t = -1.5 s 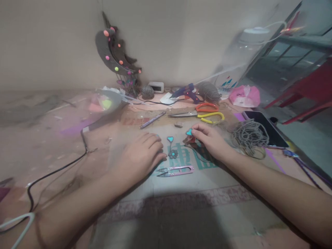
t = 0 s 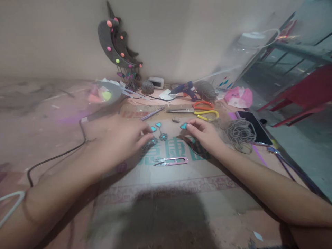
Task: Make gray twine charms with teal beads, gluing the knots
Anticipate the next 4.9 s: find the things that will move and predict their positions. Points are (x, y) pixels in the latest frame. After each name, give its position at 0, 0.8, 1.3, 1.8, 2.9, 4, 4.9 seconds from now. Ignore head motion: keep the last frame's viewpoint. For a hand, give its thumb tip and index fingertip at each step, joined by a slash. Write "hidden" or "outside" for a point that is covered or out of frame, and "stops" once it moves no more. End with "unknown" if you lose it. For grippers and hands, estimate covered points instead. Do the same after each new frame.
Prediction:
teal heart on gray twine: (184, 127) (168, 130) (168, 128) (168, 128) (168, 129) (163, 127) (162, 125)
left hand: (152, 136)/(148, 137) (165, 126)/(165, 126) unknown
right hand: (184, 125)/(185, 129) (183, 137)/(178, 126) (189, 129)/(184, 121) (184, 137)/(182, 133) (179, 139)/(178, 141) (178, 142)/(179, 141) (187, 131)/(186, 118)

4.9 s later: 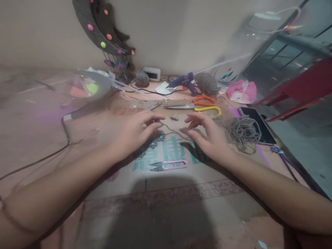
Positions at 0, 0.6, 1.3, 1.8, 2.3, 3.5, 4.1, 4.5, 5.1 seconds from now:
teal heart on gray twine: (160, 123) (168, 125) (169, 124) (167, 122) (165, 126) (160, 119) (167, 135) (160, 142) (159, 138)
twine heart-and-flower charm: (152, 142) (152, 142) (150, 135) (160, 125) (161, 130) (156, 128) (157, 138) (157, 144) (151, 145)
left hand: (160, 123)/(163, 120) (143, 125)/(146, 124) (149, 130)/(148, 131) (160, 130)/(161, 124) (158, 126)/(164, 124) (154, 118)/(158, 119) (148, 129)/(150, 123) (164, 133)/(166, 135) (161, 135)/(161, 138)
right hand: (188, 131)/(187, 116) (166, 126)/(167, 127) (168, 123)/(172, 125) (166, 122)/(169, 126) (166, 123)/(164, 129) (158, 135)/(163, 137) (164, 134)/(169, 135) (168, 135)/(169, 138) (168, 134)/(165, 134)

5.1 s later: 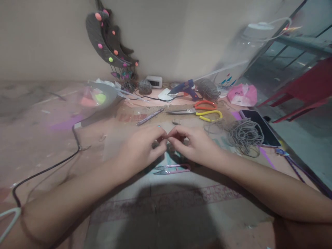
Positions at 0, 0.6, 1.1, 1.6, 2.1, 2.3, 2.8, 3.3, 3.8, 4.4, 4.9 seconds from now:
pink thread snips: (172, 169) (165, 172) (174, 133) (172, 133) (174, 134) (174, 135) (183, 123) (193, 121) (187, 136) (189, 142) (192, 142)
teal heart on gray twine: (163, 143) (162, 139) (158, 128) hidden hidden hidden hidden hidden hidden hidden (183, 153)
twine heart-and-flower charm: (155, 150) (149, 151) (147, 145) (148, 147) (149, 149) (149, 149) (150, 148) (157, 135) (160, 140) (143, 137) (141, 137)
short gray twine length: hidden (184, 141) (170, 124) (169, 127) (171, 130) (170, 130) (175, 128) (185, 128) (186, 125) (187, 123) (187, 123)
left hand: (164, 141)/(164, 143) (164, 131)/(161, 134) (161, 124)/(156, 131) (165, 128)/(159, 137) (169, 134)/(162, 140) (169, 134)/(162, 141) (171, 132)/(167, 134) (171, 131)/(166, 135) (167, 130)/(168, 132) (157, 140)/(158, 138) (153, 156)/(153, 160)
right hand: (170, 140)/(168, 139) (173, 170)/(169, 172) (178, 137)/(167, 134) (177, 138)/(165, 135) (176, 138)/(165, 139) (175, 137)/(164, 140) (181, 125)/(172, 125) (202, 117)/(179, 115) (184, 136)/(177, 126) (176, 152)/(176, 154) (191, 131)/(189, 131)

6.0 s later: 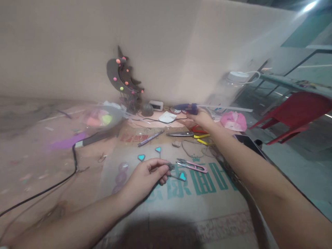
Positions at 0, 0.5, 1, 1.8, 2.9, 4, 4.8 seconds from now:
blue hot glue gun: (187, 109) (206, 132) (199, 153) (198, 155) (197, 160) stops
gray twine flower: (170, 167) (168, 164) (169, 165) (165, 159) (162, 161) (168, 165) (168, 165)
left hand: (172, 167)/(169, 168) (174, 169)/(165, 164) (170, 163)/(165, 170) (166, 161)/(164, 171) (168, 159)/(164, 160) (170, 168)/(164, 170) (170, 168)/(164, 170)
right hand: (187, 115)/(187, 109) (197, 141)/(196, 140) (193, 158)/(194, 164) (194, 160)/(193, 167) (194, 166)/(193, 167) (192, 168)/(196, 168) (190, 166)/(197, 168)

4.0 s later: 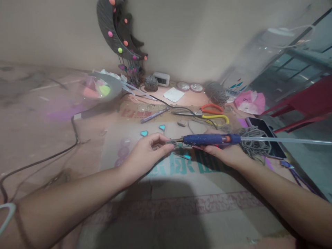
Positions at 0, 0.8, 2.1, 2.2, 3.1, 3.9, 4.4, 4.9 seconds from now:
blue hot glue gun: (209, 140) (209, 141) (209, 141) (209, 141) (233, 101) (190, 88) stops
left hand: (175, 146)/(169, 147) (175, 146)/(169, 147) (175, 145)/(168, 146) (175, 145)/(168, 146) (173, 144)/(169, 146) (175, 145)/(170, 147) (174, 142)/(171, 143) (176, 147)/(176, 148)
right hand: (200, 147)/(203, 148) (198, 146)/(204, 148) (198, 146)/(204, 148) (199, 146)/(203, 148) (222, 110)/(216, 115) (188, 93)/(190, 90) (182, 162)/(181, 148) (190, 147)/(187, 152)

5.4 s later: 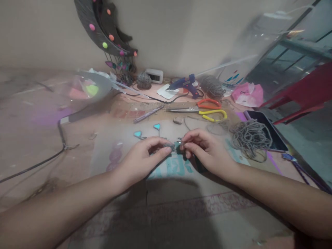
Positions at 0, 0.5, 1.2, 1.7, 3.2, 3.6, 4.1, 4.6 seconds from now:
teal heart on gray twine: (179, 148) (185, 138) (185, 140) (184, 140) (182, 144) stops
left hand: (171, 149)/(172, 150) (170, 148)/(176, 148) (171, 149)/(171, 149) (173, 150)/(172, 150) (173, 154)/(173, 153) (173, 156)/(173, 155) stops
right hand: (185, 145)/(183, 143) (185, 147)/(178, 148) (184, 148)/(180, 152) (182, 149)/(178, 152) (181, 153)/(178, 157) (181, 155)/(177, 159) stops

